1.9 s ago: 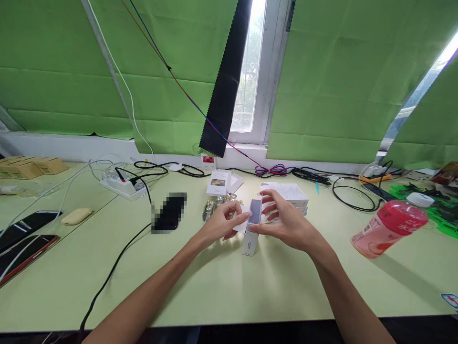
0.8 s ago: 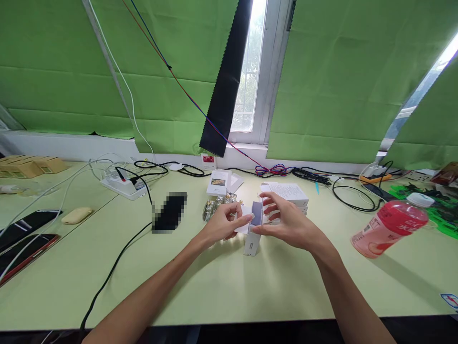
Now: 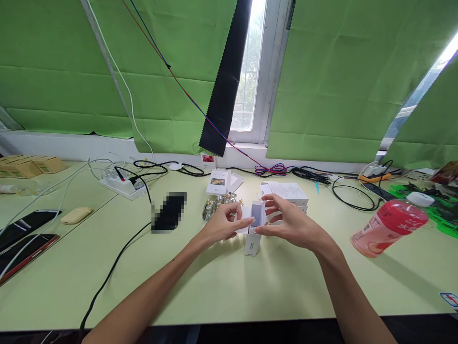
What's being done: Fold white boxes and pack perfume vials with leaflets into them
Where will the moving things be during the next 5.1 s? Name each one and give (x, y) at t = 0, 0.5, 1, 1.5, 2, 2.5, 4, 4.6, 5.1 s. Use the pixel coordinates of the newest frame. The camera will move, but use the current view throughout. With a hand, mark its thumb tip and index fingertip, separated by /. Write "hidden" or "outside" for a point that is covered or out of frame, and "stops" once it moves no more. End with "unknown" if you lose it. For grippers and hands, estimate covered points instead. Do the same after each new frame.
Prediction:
right hand: (254, 232)/(260, 202) (255, 231)/(260, 202) (257, 233)/(260, 208) (258, 234)/(261, 208) (258, 234)/(261, 210) (259, 235)/(260, 213) (260, 233)/(259, 202) (283, 213)/(274, 181) (287, 214)/(275, 185)

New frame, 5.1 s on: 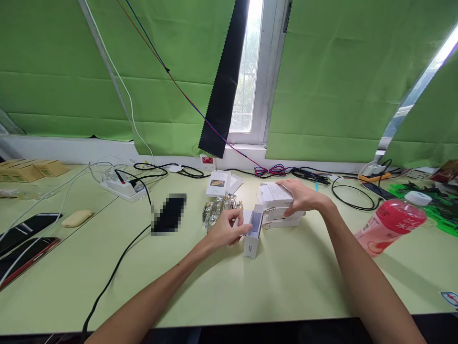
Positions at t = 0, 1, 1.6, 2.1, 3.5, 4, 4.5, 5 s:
closed white box: (278, 195) (279, 195) (276, 185) (252, 176) (252, 185) stops
right hand: (285, 215)/(274, 186) (289, 214)/(275, 190) (283, 202)/(273, 178) (258, 191)/(254, 169) (256, 188)/(260, 177) (278, 223)/(268, 200) (284, 227)/(268, 203) (283, 226)/(267, 204)

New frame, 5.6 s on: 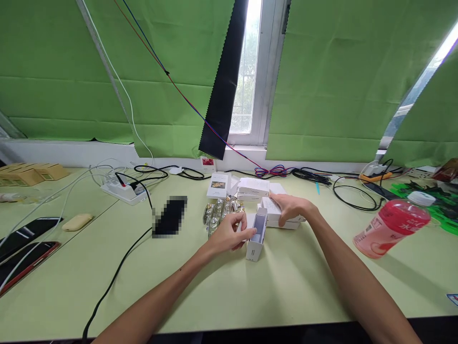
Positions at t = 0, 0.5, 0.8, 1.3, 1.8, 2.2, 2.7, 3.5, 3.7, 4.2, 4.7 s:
open white carton: (255, 235) (256, 235) (256, 235) (256, 235) (256, 235) (255, 235) (255, 234) (255, 233) (257, 233) (260, 229) (265, 225)
stack of closed white boxes: (281, 213) (283, 216) (283, 218) (284, 219) (283, 215) (266, 183) (254, 177) stops
left hand: (258, 230)/(241, 231) (257, 230)/(241, 231) (257, 230)/(241, 231) (256, 229)/(240, 230) (256, 230)/(241, 231) (257, 230)/(241, 231) (256, 230)/(241, 231) (258, 226)/(242, 230) (258, 225)/(242, 230) (260, 222)/(247, 230) (265, 228)/(255, 229)
right hand: (281, 228)/(267, 202) (286, 230)/(273, 208) (289, 231)/(274, 211) (291, 232)/(275, 213) (286, 228)/(274, 208) (268, 196)/(261, 173) (256, 187)/(246, 171) (253, 180)/(253, 163) (261, 187)/(259, 182) (279, 194)/(263, 197) (268, 198)/(261, 197)

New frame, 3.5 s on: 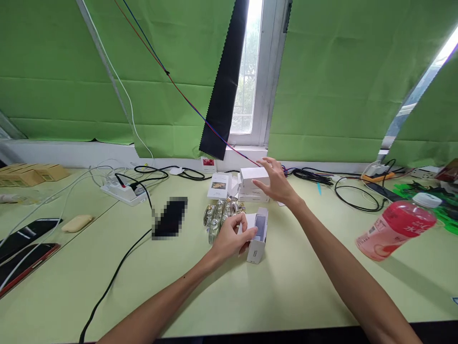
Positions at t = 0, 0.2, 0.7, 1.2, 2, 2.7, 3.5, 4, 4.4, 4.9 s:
open white carton: (257, 236) (258, 236) (262, 231) (266, 227) (269, 227) (268, 226) (271, 220) (277, 216) (275, 206) (271, 204)
left hand: (259, 228)/(243, 232) (260, 227)/(243, 232) (261, 225)/(248, 232) (267, 231)/(257, 231) (267, 233)/(257, 232) (263, 231)/(262, 230) (266, 254)/(271, 257) (273, 257)/(273, 263) (274, 260)/(274, 266) (274, 262)/(273, 269)
right hand: (254, 181)/(254, 163) (262, 188)/(260, 183) (281, 196)/(264, 198) (270, 200)/(262, 198) (274, 211)/(269, 201) (271, 208)/(263, 203) (277, 211)/(274, 204) (283, 203)/(283, 205) (283, 196)/(283, 199) (277, 199)/(276, 203)

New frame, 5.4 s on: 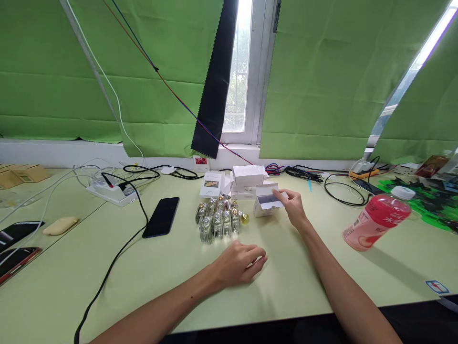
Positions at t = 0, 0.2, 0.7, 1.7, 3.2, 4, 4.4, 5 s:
open white carton: (266, 202) (266, 202) (264, 200) (258, 198) (253, 191) stops
left hand: (262, 257)/(261, 264) (263, 257)/(261, 264) (263, 258)/(261, 265) (264, 258)/(260, 266) (264, 260)/(260, 268) (223, 187)/(221, 194) (210, 182)/(200, 185) (206, 181)/(202, 183)
right hand: (272, 190)/(274, 197) (273, 188)/(273, 197) (273, 188)/(276, 201) (254, 205)/(261, 198) (259, 201)/(261, 191) (256, 209)/(255, 212) (254, 210)/(251, 212) (254, 210)/(251, 212)

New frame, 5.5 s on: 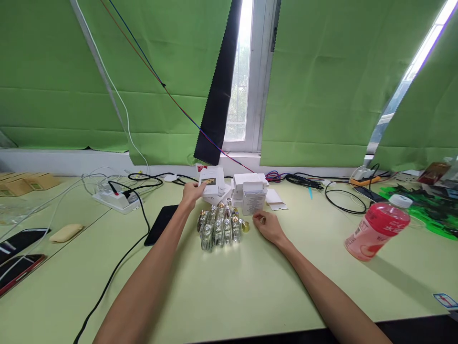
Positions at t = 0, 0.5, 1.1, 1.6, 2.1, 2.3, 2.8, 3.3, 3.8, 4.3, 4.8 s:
white carton blank with picture: (211, 180) (215, 179) (223, 179) (255, 216) (255, 224) (252, 225) (248, 226) (244, 229) (237, 234) stops
right hand: (256, 219)/(252, 220) (256, 219)/(252, 220) (255, 214)/(254, 218) (275, 209)/(268, 218) (261, 215)/(259, 214) (257, 217)/(256, 214) (257, 218)/(252, 218) (254, 221)/(250, 223) (246, 226)/(245, 227) (246, 228)/(240, 223) (245, 228)/(242, 225)

